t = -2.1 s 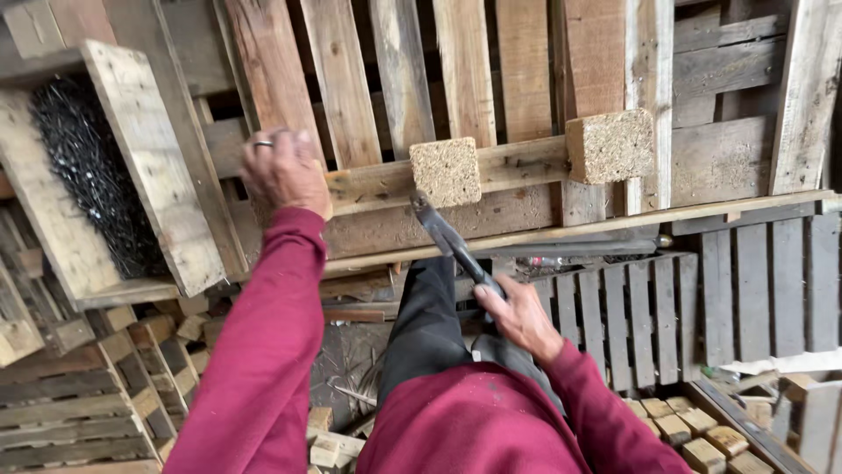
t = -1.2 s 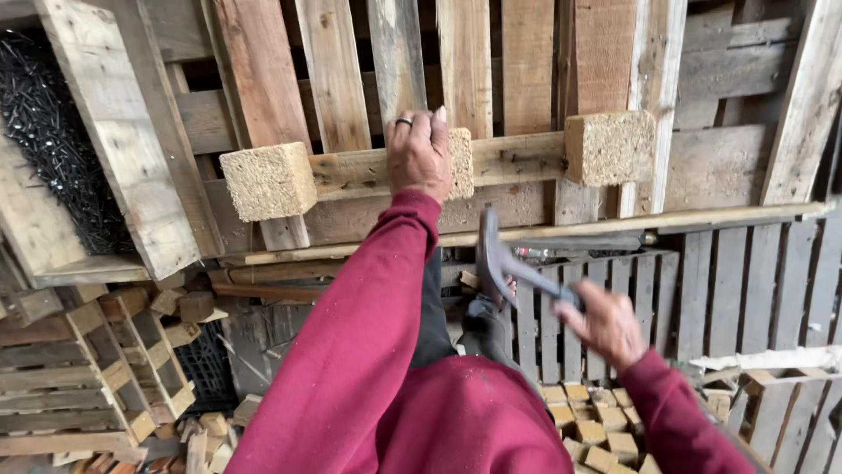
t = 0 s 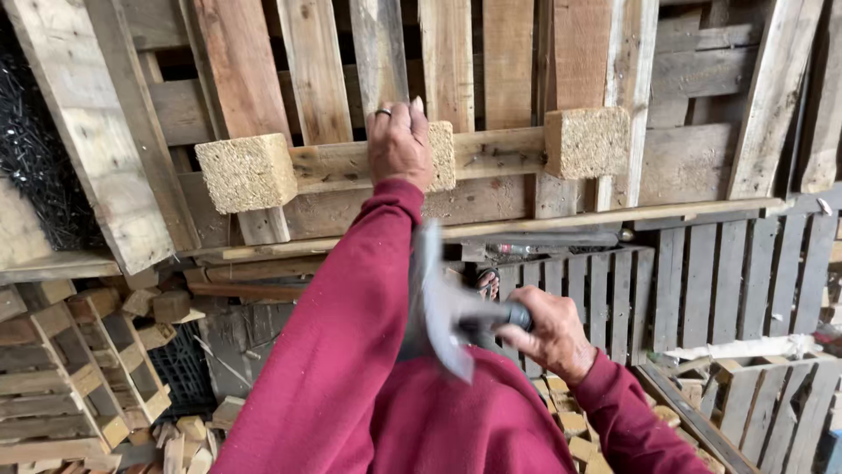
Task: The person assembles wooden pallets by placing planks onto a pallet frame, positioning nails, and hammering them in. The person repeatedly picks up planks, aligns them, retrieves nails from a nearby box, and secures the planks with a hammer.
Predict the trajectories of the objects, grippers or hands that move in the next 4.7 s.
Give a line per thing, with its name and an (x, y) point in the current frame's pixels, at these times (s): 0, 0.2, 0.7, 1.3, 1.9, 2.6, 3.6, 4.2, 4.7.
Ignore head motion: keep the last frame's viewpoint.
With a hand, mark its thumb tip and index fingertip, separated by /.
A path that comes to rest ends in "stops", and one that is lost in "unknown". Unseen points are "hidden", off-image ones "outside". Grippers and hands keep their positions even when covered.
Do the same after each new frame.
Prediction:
claw hammer with black grip: (471, 313) (521, 248) (553, 221) (552, 221) (563, 245) (528, 126) outside outside outside
left hand: (416, 103)/(412, 116) (417, 103)/(411, 116) (413, 111)/(411, 122) (415, 107)/(410, 117) (425, 113)/(420, 117) outside outside outside outside
right hand: (502, 319)/(513, 305) (535, 270)/(558, 268) (543, 251)/(566, 253) (562, 246)/(544, 269) (558, 273)/(533, 289) (518, 145)/(512, 167) outside/(549, 35) outside outside

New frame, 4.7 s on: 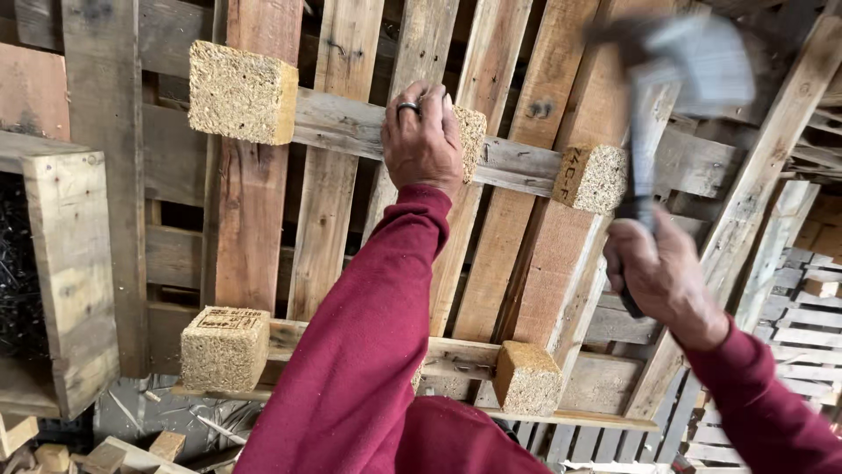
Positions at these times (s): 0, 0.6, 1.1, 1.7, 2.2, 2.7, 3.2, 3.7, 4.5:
claw hammer with black grip: (641, 158) (607, 238) (587, 253) (688, 251) (587, 260) (430, 258) (353, 212) (370, 198) (353, 203)
left hand: (445, 104)/(439, 88) (449, 97)/(445, 83) (444, 105)/(438, 91) (444, 106)/(439, 92) (454, 108)/(448, 87) (259, 19)/(257, 32) (276, 33)/(275, 50) (279, 34)/(279, 48) (284, 39)/(284, 51)
right hand: (619, 224)/(608, 239) (618, 275)/(613, 290) (592, 294)/(586, 308) (609, 303)/(579, 289) (570, 294)/(550, 289) (444, 318)/(443, 311) (388, 246)/(389, 258) (404, 244)/(401, 247) (402, 234)/(409, 255)

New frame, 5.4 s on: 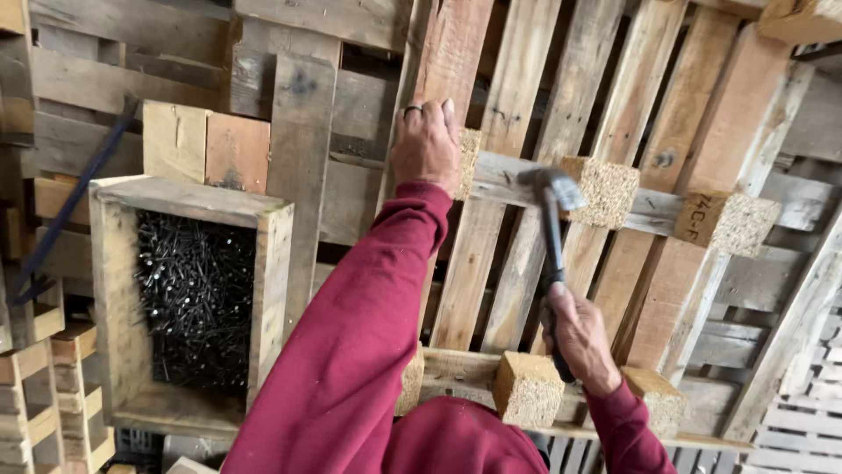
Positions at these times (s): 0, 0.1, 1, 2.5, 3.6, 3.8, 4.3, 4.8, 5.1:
claw hammer with black grip: (554, 257) (594, 249) (523, 262) (540, 318) stops
left hand: (451, 101)/(437, 110) (444, 98)/(435, 107) (425, 89)/(422, 103) (530, 435)/(544, 430) (609, 330)/(591, 314) (735, 325)/(715, 295) outside outside outside
right hand: (555, 286)/(538, 303) (586, 298)/(561, 300) (530, 297)/(524, 315) (606, 393)/(616, 389) (735, 374)/(715, 372) outside outside outside outside

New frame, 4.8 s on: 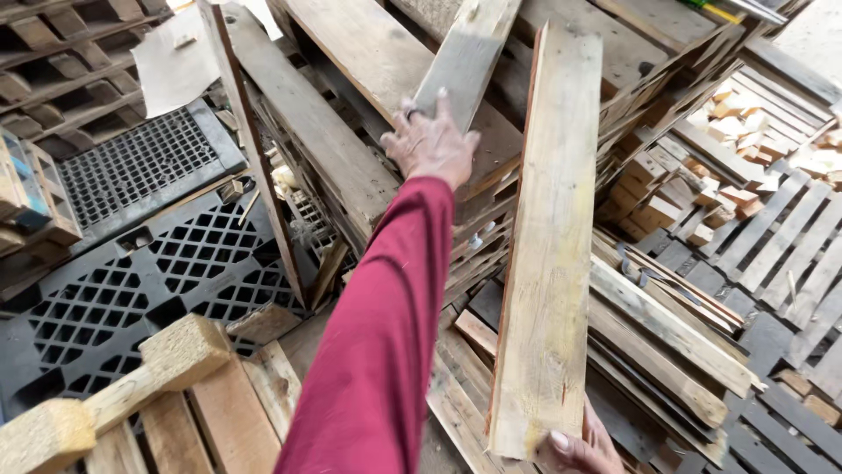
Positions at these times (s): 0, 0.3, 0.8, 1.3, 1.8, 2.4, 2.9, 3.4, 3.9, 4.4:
pale yellowish plank: (553, 237) (563, 233) outside outside outside outside outside outside outside outside
reddish-brown plank: (516, 237) (526, 231) outside outside outside outside outside outside outside outside
weathered gray plank with nail holes: (467, 55) (432, 243) outside outside outside outside outside outside outside outside
left hand: (478, 139)/(435, 86) outside/(345, 371) outside outside outside outside outside outside outside outside
right hand: (558, 435)/(551, 373) (575, 386)/(555, 352) outside outside outside outside outside outside outside outside

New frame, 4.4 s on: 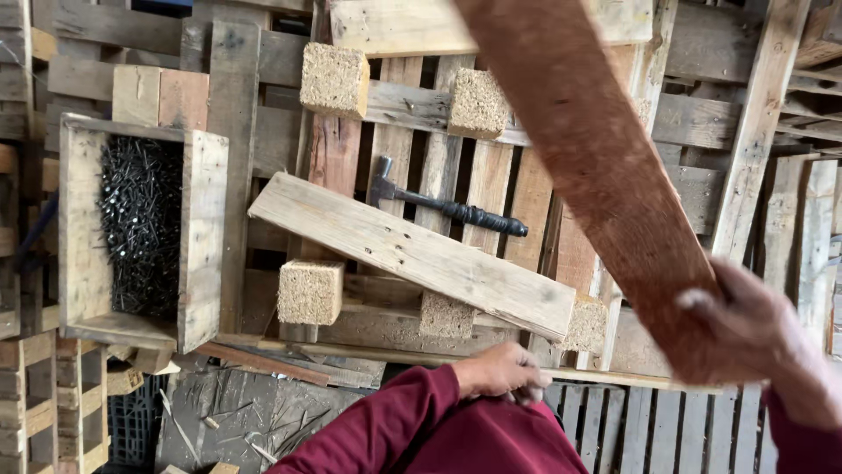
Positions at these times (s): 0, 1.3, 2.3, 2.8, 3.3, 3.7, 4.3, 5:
reddish-brown plank: (592, 165) (477, 127) (481, 112) (485, 108) (473, 110) (469, 109) (475, 107) (464, 109)
left hand: (550, 375)/(545, 380) (507, 182)/(520, 110) (472, 170)/(487, 78) (456, 143)/(460, 63) (444, 148)/(450, 76) (442, 148)/(447, 74) (435, 137)/(450, 80) (536, 172)/(543, 105)
right hand: (679, 292)/(675, 260) (626, 182)/(626, 177) (642, 144)/(641, 142) (636, 138)/(633, 137) (630, 146)/(628, 147) (635, 145)/(632, 146) (670, 127)/(655, 147) (641, 156)/(641, 148)

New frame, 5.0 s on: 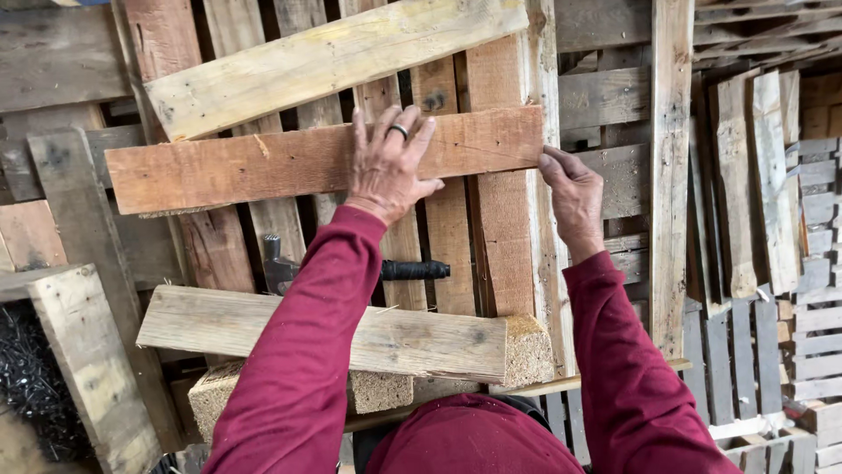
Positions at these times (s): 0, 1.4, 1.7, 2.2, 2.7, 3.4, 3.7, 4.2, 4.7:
reddish-brown plank: (329, 159) (148, 195) stops
handful of nails: hidden hidden hidden hidden (71, 399) (18, 387) (21, 411) (11, 421) (62, 401)
left hand: (441, 191)/(426, 118) (392, 264)/(382, 239) (90, 427)/(95, 407) (27, 466)/(28, 458) (39, 450)/(38, 443) outside/(12, 385) outside outside (26, 405)/(33, 406)
right hand: (543, 152)/(545, 139) (426, 226)/(422, 212) (169, 394)/(156, 386) (53, 423)/(28, 404) (83, 411)/(77, 398) (43, 390)/(48, 379) outside (55, 408)/(43, 398) (39, 365)/(54, 362)

